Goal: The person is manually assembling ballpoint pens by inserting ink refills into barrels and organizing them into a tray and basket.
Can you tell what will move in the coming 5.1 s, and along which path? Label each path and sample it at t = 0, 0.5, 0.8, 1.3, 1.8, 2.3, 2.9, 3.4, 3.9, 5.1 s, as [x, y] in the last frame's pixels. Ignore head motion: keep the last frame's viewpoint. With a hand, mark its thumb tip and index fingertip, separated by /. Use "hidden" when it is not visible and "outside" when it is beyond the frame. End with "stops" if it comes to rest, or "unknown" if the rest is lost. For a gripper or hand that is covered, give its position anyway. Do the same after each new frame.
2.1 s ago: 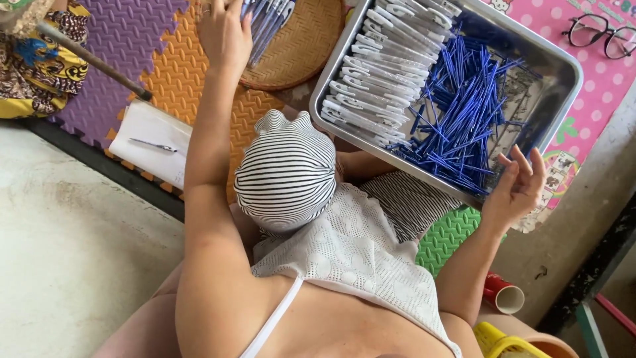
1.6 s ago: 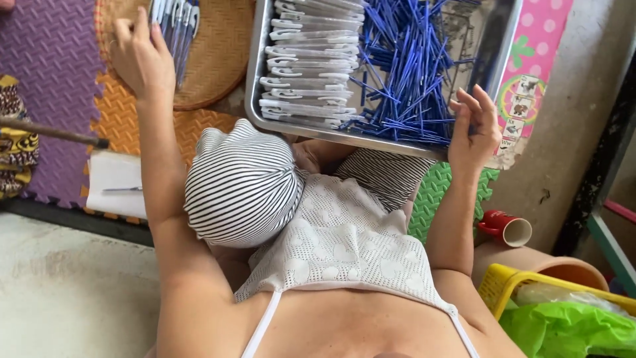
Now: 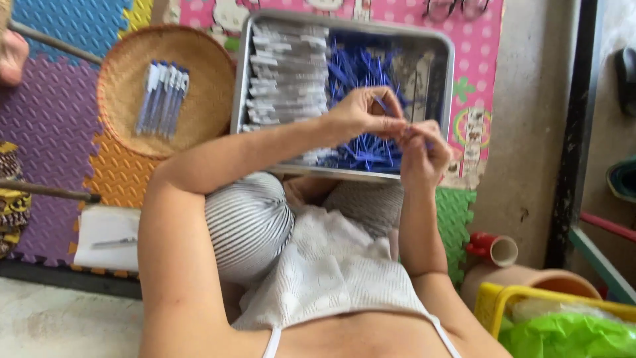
blue ink refill: [414, 104] [456, 144] [446, 146] [448, 142] [445, 134] [445, 137] [452, 133] [456, 137] [441, 149] [435, 126]
right hand: [419, 131]/[416, 136] [494, 149]/[472, 146] [477, 147]/[458, 146] [475, 142]/[460, 142] [472, 136]/[460, 132] [470, 140]/[459, 136] [480, 138]/[466, 132] [490, 150]/[476, 139] [476, 170]/[462, 155] [452, 132]/[449, 122]

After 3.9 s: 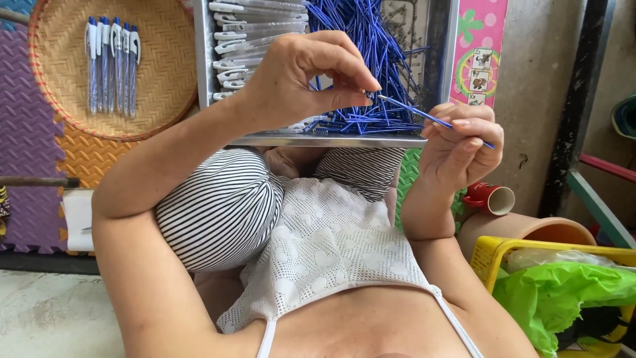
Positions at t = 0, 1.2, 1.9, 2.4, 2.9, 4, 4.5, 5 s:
blue ink refill: [435, 120] [429, 85] [403, 100] [420, 82] [414, 84] hidden hidden hidden
clear pen barrel with white clip: hidden hidden [284, 20] [336, 72] [362, 82] [301, 31] [321, 21] [317, 27]
blue pen plunger: hidden hidden hidden [317, 74] hidden hidden hidden [355, 51]
blue ink refill: hidden hidden hidden hidden hidden hidden [403, 31] [379, 25]
left hand: [366, 104]/[371, 92] [271, 34]/[272, 29] [277, 26]/[297, 17] [343, 87]/[356, 69] [363, 86]/[371, 78] [300, 1]/outside [340, 48]/[349, 24] [340, 36]/[336, 40]
right hand: [476, 145]/[459, 126] [448, 91]/[444, 81] [430, 98]/[420, 93] [455, 93]/[444, 81] [429, 87]/[422, 75] [329, 94]/[320, 90] [372, 73]/[372, 52] [376, 56]/[365, 50]

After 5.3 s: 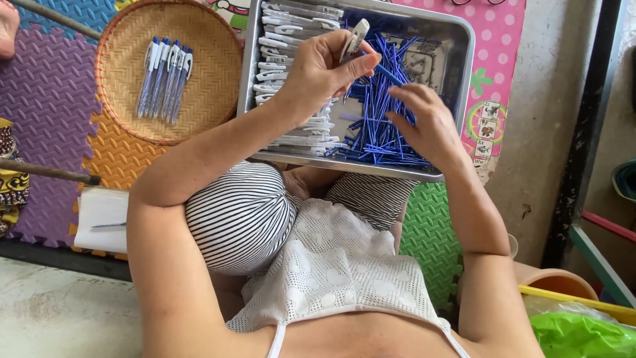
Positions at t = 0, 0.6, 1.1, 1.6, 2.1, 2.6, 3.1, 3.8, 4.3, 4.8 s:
clear pen barrel with white clip: [351, 52] [371, 94] [375, 101] [379, 99] [403, 91] [410, 92] [398, 105] [392, 114] [399, 117] [400, 117]
blue pen plunger: [389, 75] [443, 77] [422, 83] [413, 86] [450, 57] [446, 70] [429, 96] hidden hidden hidden
left hand: [371, 64]/[371, 64] [379, 110]/[401, 87] [382, 115]/[403, 94] [385, 114]/[406, 96] [389, 124]/[400, 127] [389, 123]/[398, 119] [376, 122]/[390, 119] [372, 131]/[398, 103] [378, 132]/[387, 138] [382, 132]/[392, 133]
right hand: [389, 114]/[391, 90] [481, 76]/[466, 64] [444, 68]/[439, 66] [415, 73]/[405, 73] [463, 66]/[448, 33] [379, 90]/[422, 29] [451, 86]/[377, 101] [373, 115]/[376, 99] [432, 100]/[383, 124] [382, 117]/[397, 85]

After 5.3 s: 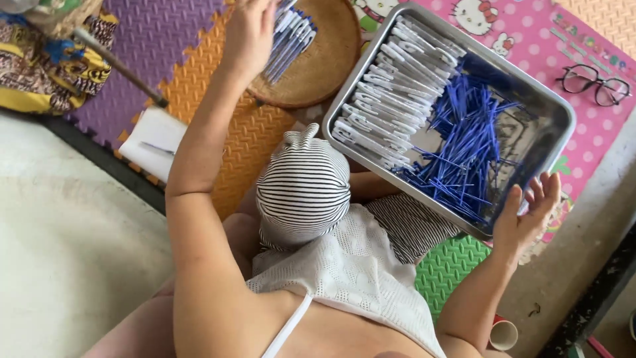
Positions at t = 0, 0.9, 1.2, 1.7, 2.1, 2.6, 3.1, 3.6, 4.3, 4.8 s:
clear pen barrel with white clip: [279, 10] [255, 37] [254, 34] [268, 31] [280, 28] [279, 41] stops
left hand: [280, 11]/outside [238, 37]/[224, 11] [230, 41]/[246, 25] [265, 43]/[276, 26] [285, 66]/[276, 33] [402, 83]/[413, 73] [457, 115]/[452, 104] [451, 108]/[448, 106] [497, 129]/[503, 120] [507, 142]/[509, 134]
right hand: [514, 190]/[552, 176] [512, 207]/[541, 178] [514, 210]/[536, 180] [513, 205]/[528, 177] [509, 205]/[524, 179] [505, 203]/[516, 177] [504, 198]/[521, 177] [499, 145]/[499, 138] [532, 184]/[531, 185] [532, 195]/[528, 193]

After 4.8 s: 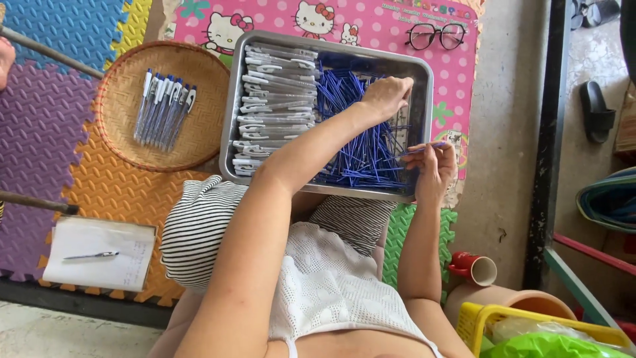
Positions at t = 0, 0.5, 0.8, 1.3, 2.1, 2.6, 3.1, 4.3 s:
blue ink refill: [425, 149] [428, 147] [428, 148] [426, 147] [423, 149] [422, 149] [428, 149] [405, 145]
left hand: [407, 104]/[405, 97] [409, 111]/[408, 108] [403, 105]/[406, 107] [406, 102]/[410, 99] [409, 103]/[403, 105] [393, 111]/[405, 98] [405, 101]/[403, 104] [350, 141]/[345, 128]
right hand: [435, 147]/[433, 146] [438, 146]/[436, 146] [436, 146]/[435, 146] [435, 145]/[433, 145] [431, 147]/[429, 146] [431, 147]/[429, 146] [435, 148]/[433, 147] [425, 158]/[439, 148]

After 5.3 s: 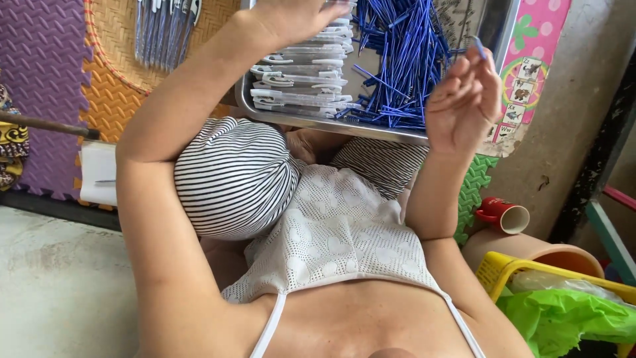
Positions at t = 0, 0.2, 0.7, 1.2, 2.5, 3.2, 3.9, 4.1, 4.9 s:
blue ink refill: [478, 48] [486, 71] [471, 80] [474, 82] hidden hidden hidden hidden hidden
clear pen barrel with white clip: hidden hidden [383, 24] [399, 47] [362, 55] [402, 63] [399, 105] [399, 108] [396, 117]
blue pen plunger: hidden hidden hidden hidden hidden [446, 69] [491, 70] [488, 72] [468, 77]
left hand: [334, 18]/[331, 17] [322, 25]/[330, 20] [370, 20]/[385, 16] [384, 32]/[402, 35] [364, 35]/[378, 20] [396, 83]/[419, 29] [391, 120]/[425, 83] [390, 125]/[426, 90] [386, 129]/[425, 98]
right hand: [488, 73]/[485, 63] [497, 91]/[495, 80] [490, 94]/[501, 87] [487, 91]/[504, 87] unknown

